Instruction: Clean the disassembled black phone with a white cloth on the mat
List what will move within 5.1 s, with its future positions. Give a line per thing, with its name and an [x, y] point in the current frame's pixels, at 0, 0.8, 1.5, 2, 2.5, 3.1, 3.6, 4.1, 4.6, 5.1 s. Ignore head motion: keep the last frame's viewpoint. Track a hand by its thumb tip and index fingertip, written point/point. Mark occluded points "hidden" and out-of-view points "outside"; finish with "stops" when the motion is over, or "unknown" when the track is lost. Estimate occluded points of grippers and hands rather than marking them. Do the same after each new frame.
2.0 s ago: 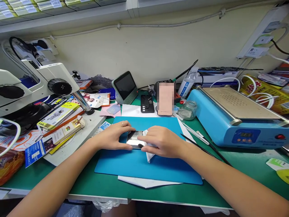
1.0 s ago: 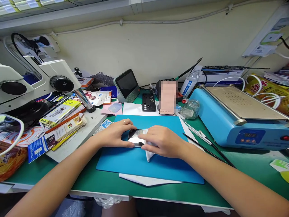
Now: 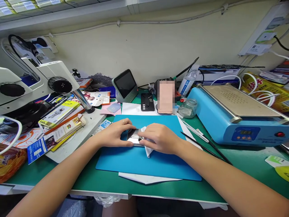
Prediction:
white cloth: [148, 148] [150, 147] [149, 144] [153, 145] [149, 138] [151, 144] [155, 139] [151, 147] [155, 142] [142, 139]
right hand: [142, 140]/[140, 135] [143, 138]/[142, 137] [143, 137]/[144, 136] [144, 150]/[146, 136] [144, 148]/[144, 134] [147, 152]/[146, 134] [146, 146]/[147, 134] [144, 148]/[145, 136] [145, 143]/[143, 130] [143, 149]/[143, 144]

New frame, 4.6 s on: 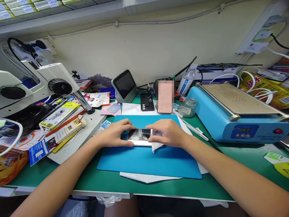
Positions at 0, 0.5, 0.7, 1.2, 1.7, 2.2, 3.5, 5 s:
white cloth: [155, 142] [142, 139] [143, 140] [142, 130] [137, 142] [139, 133] [147, 136] [143, 135]
right hand: [145, 142]/[143, 130] [143, 148]/[143, 143] [143, 149]/[145, 144] [142, 148]/[140, 141] [142, 157]/[135, 145] [140, 154]/[134, 143] [142, 148]/[143, 141] [143, 144]/[144, 143]

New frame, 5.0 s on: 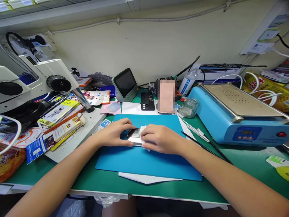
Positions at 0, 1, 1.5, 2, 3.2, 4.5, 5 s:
white cloth: [143, 135] [142, 139] [146, 132] [141, 138] [147, 139] [147, 140] [151, 139]
right hand: [143, 144]/[143, 143] [143, 141]/[143, 142] [143, 137]/[144, 139] [143, 140]/[145, 141] [146, 138]/[148, 140] [147, 139]/[151, 141] [150, 139]/[151, 140]

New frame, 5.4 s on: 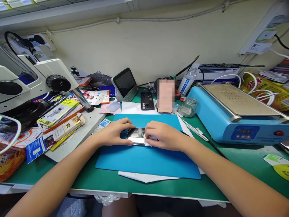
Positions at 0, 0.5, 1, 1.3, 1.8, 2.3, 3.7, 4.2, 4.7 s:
white cloth: [147, 140] [146, 135] [144, 141] [146, 141] [144, 139] [149, 137] [136, 138] [148, 131] [137, 136]
left hand: [133, 143]/[137, 128] [133, 144]/[137, 128] [133, 146]/[137, 128] [133, 146]/[137, 128] [133, 146]/[137, 128] [134, 145]/[137, 129] [132, 149]/[136, 128] stops
right hand: [148, 138]/[149, 139] [145, 137]/[145, 138] [145, 140]/[145, 140] [145, 138]/[144, 140] [144, 141]/[144, 141] [148, 135]/[148, 137] [141, 170]/[132, 145] [151, 148]/[143, 135] [142, 156]/[132, 146]

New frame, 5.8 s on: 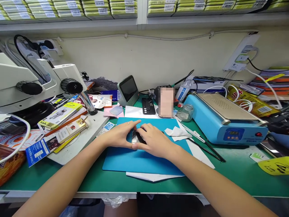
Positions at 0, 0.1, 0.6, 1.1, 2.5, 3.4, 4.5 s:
white cloth: [177, 133] [177, 133] [177, 133] [177, 133] [177, 133] [177, 133] [157, 136]
clear glass screen protector: hidden hidden hidden hidden [148, 135] [149, 128] [143, 124]
left hand: [138, 148]/[142, 122] [137, 147]/[142, 122] [138, 147]/[143, 125] [138, 146]/[143, 125] [139, 148]/[143, 124] [135, 124]/[137, 122] [137, 132]/[138, 132]
right hand: [131, 146]/[135, 132] [131, 145]/[135, 132] [128, 146]/[133, 132] [128, 146]/[133, 132] [128, 145]/[133, 132] [165, 127]/[161, 123] [166, 133]/[159, 132]

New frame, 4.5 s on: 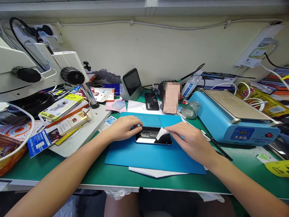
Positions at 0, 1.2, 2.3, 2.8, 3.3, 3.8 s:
white cloth: [162, 133] [151, 135] [155, 133] [154, 132] [152, 132] [171, 127]
left hand: [141, 127]/[142, 127] [145, 132]/[146, 134] [139, 129]/[147, 130] [148, 129]/[148, 129] [147, 129]/[146, 131] [142, 127]/[141, 128]
right hand: [172, 131]/[165, 129] [152, 136]/[148, 136] [164, 132]/[157, 131] [157, 138]/[154, 132] [155, 130]/[154, 132] [177, 132]/[170, 128]

